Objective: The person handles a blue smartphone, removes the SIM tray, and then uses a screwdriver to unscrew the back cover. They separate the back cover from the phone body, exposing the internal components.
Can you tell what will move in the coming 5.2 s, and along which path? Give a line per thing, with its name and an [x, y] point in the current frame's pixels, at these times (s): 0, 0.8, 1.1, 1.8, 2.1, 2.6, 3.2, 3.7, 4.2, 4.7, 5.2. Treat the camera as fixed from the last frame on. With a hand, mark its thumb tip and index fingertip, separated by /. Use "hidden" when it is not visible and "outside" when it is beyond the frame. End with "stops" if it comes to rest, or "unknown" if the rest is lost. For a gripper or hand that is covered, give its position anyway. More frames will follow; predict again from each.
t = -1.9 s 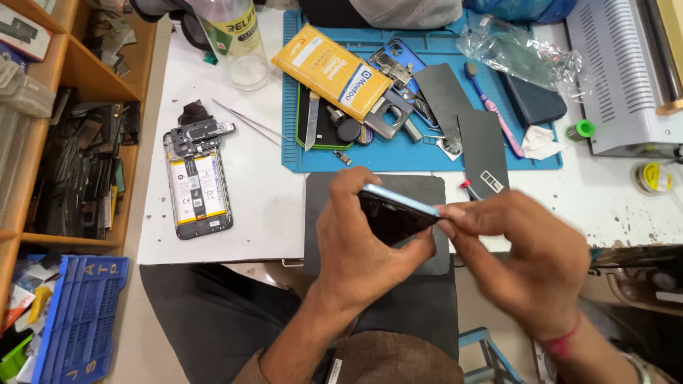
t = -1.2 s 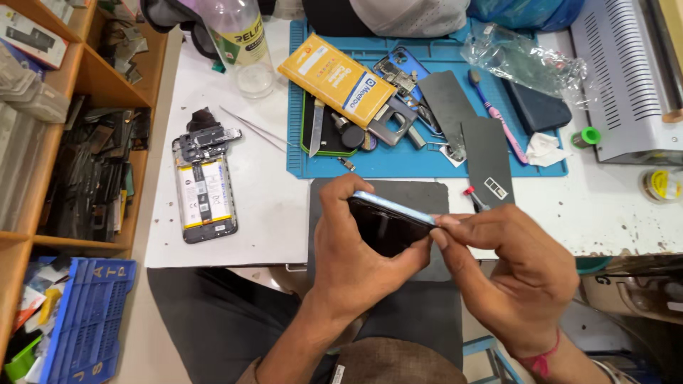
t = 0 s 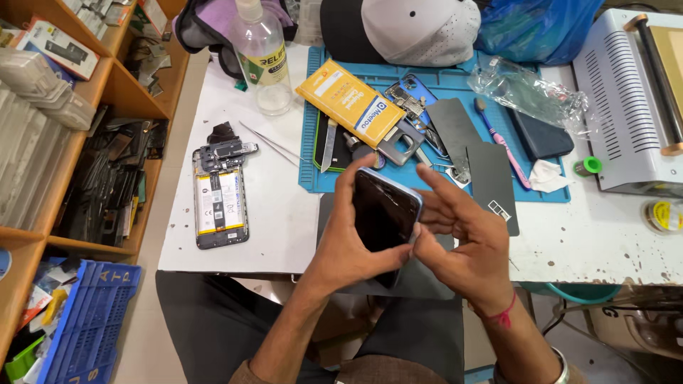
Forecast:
blue phone back cover: [403, 203] [403, 217] [393, 237] [369, 254] [368, 245] [363, 234] [350, 254] [358, 243] [382, 224] [363, 235] [329, 245]
black smartphone body with two camera lenses: [382, 222] [380, 234] [373, 238] [343, 261] [347, 265] [337, 262] [306, 263] [315, 268] [345, 246] [340, 253] [358, 233]
left hand: [411, 251]/[369, 157] [409, 263]/[371, 165] [394, 256]/[370, 166] [338, 272]/[360, 174] [341, 263]/[356, 172] [322, 245]/[329, 174] [289, 247]/[308, 172] [281, 240]/[314, 183] [322, 218]/[323, 188] [343, 228]/[307, 198] [338, 229]/[290, 189]
right hand: [416, 227]/[426, 175] [406, 220]/[433, 167] [398, 225]/[434, 152] [377, 297]/[396, 201] [375, 287]/[399, 193] [381, 265]/[389, 226] [351, 307]/[380, 247] [350, 285]/[392, 232] [375, 257]/[415, 212] [359, 273]/[395, 227] [344, 290]/[330, 271]

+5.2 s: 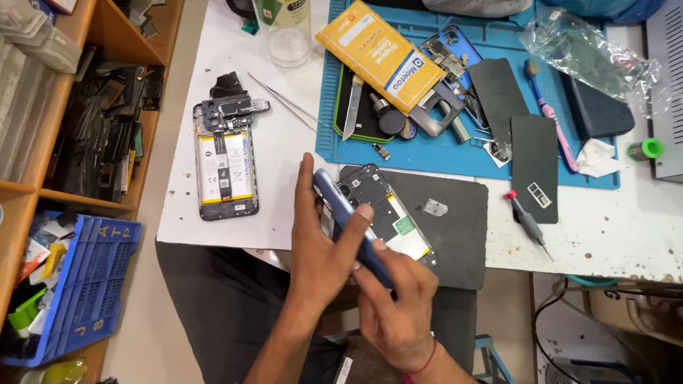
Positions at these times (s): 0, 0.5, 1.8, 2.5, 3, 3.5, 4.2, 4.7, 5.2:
blue phone back cover: [354, 229] [331, 246] [343, 264] [349, 258] [352, 272] [335, 245] [338, 250] [347, 248] [354, 260]
black smartphone body with two camera lenses: [388, 219] [386, 227] [398, 220] [398, 219] [412, 213] stops
gray screwdriver with red cap: [528, 224] [528, 224] [528, 224] [528, 224] [537, 228] [544, 199] [435, 189] [423, 202] [424, 202]
left hand: [367, 214]/[310, 160] [315, 220]/[283, 160] [326, 253]/[278, 190] [324, 239]/[283, 176] [332, 244]/[313, 174] [313, 225]/[298, 153] [322, 204]/[310, 180] [313, 206]/[303, 188] [317, 225]/[320, 207]
right hand: [367, 278]/[356, 262] [405, 288]/[437, 231] [432, 293]/[463, 201] [436, 268]/[455, 201] [530, 223]/[564, 182] [538, 212]/[602, 148] [407, 202]/[455, 153] [404, 210]/[430, 172] [405, 211]/[429, 170]

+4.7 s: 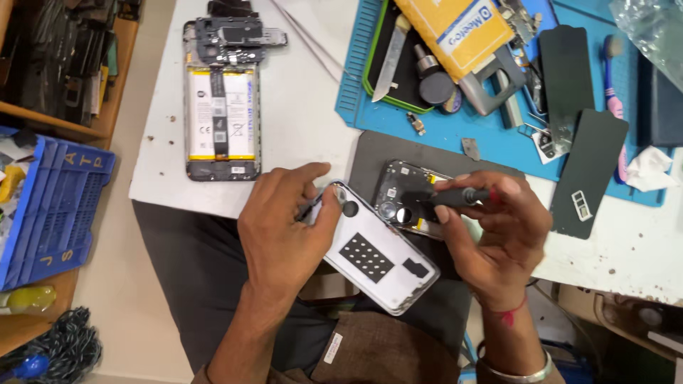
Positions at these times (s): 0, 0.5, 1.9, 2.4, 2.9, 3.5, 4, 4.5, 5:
blue phone back cover: [369, 250] [371, 261] [372, 266] stops
gray screwdriver with red cap: [455, 197] [455, 198] [458, 186] [450, 186] [455, 190] [489, 168] [483, 167] [460, 165] [460, 168]
left hand: [331, 190]/[323, 166] [330, 212]/[337, 190] stops
right hand: [442, 211]/[503, 181] [444, 213]/[504, 179] [451, 205]/[480, 166] [444, 207]/[480, 166] [439, 202]/[491, 164] [465, 178]/[539, 149] [457, 177]/[526, 149] [463, 161]/[492, 134] [457, 171]/[482, 146]

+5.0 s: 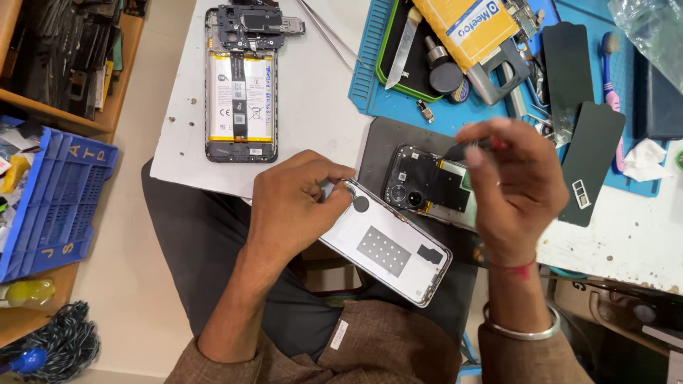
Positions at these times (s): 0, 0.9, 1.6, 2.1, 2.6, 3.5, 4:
gray screwdriver with red cap: [470, 149] [470, 146] [480, 137] [462, 128] [455, 129] [446, 123] [441, 127]
right hand: [469, 151]/[495, 125] [473, 154]/[497, 128] [465, 149]/[524, 113] [447, 141]/[500, 100] [429, 136]/[474, 103] [431, 122]/[459, 89] [440, 121]/[455, 91]

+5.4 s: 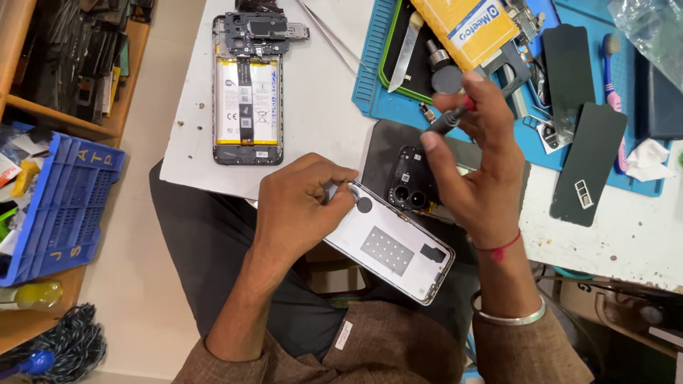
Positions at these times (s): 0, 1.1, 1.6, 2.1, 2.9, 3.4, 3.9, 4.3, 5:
gray screwdriver with red cap: [446, 122] [430, 133] [434, 126] [435, 134] [434, 135] [470, 123] [456, 152] [438, 169] [442, 152]
right hand: [431, 139]/[469, 86] [427, 147]/[438, 118] [435, 136]/[447, 105] [438, 133]/[452, 104] [438, 136]/[453, 105] [453, 132]/[507, 88] [440, 165]/[486, 126] [432, 178]/[440, 152] [429, 163]/[451, 131]

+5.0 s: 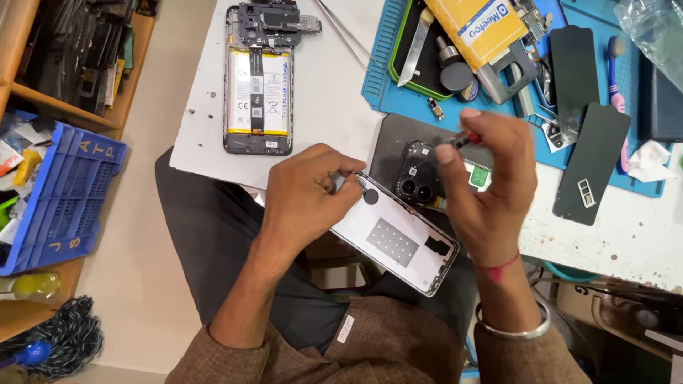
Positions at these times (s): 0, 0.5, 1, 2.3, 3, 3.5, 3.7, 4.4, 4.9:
gray screwdriver with red cap: [455, 144] [458, 164] [454, 147] [466, 156] [448, 162] [449, 164] [448, 176] [451, 159] [452, 156]
right hand: [441, 154]/[465, 122] [449, 168]/[460, 145] [444, 160]/[465, 129] [443, 162]/[491, 125] [445, 172]/[457, 146] [437, 177]/[457, 149] [435, 187]/[448, 159] [446, 177]/[480, 138] [442, 167]/[479, 132]

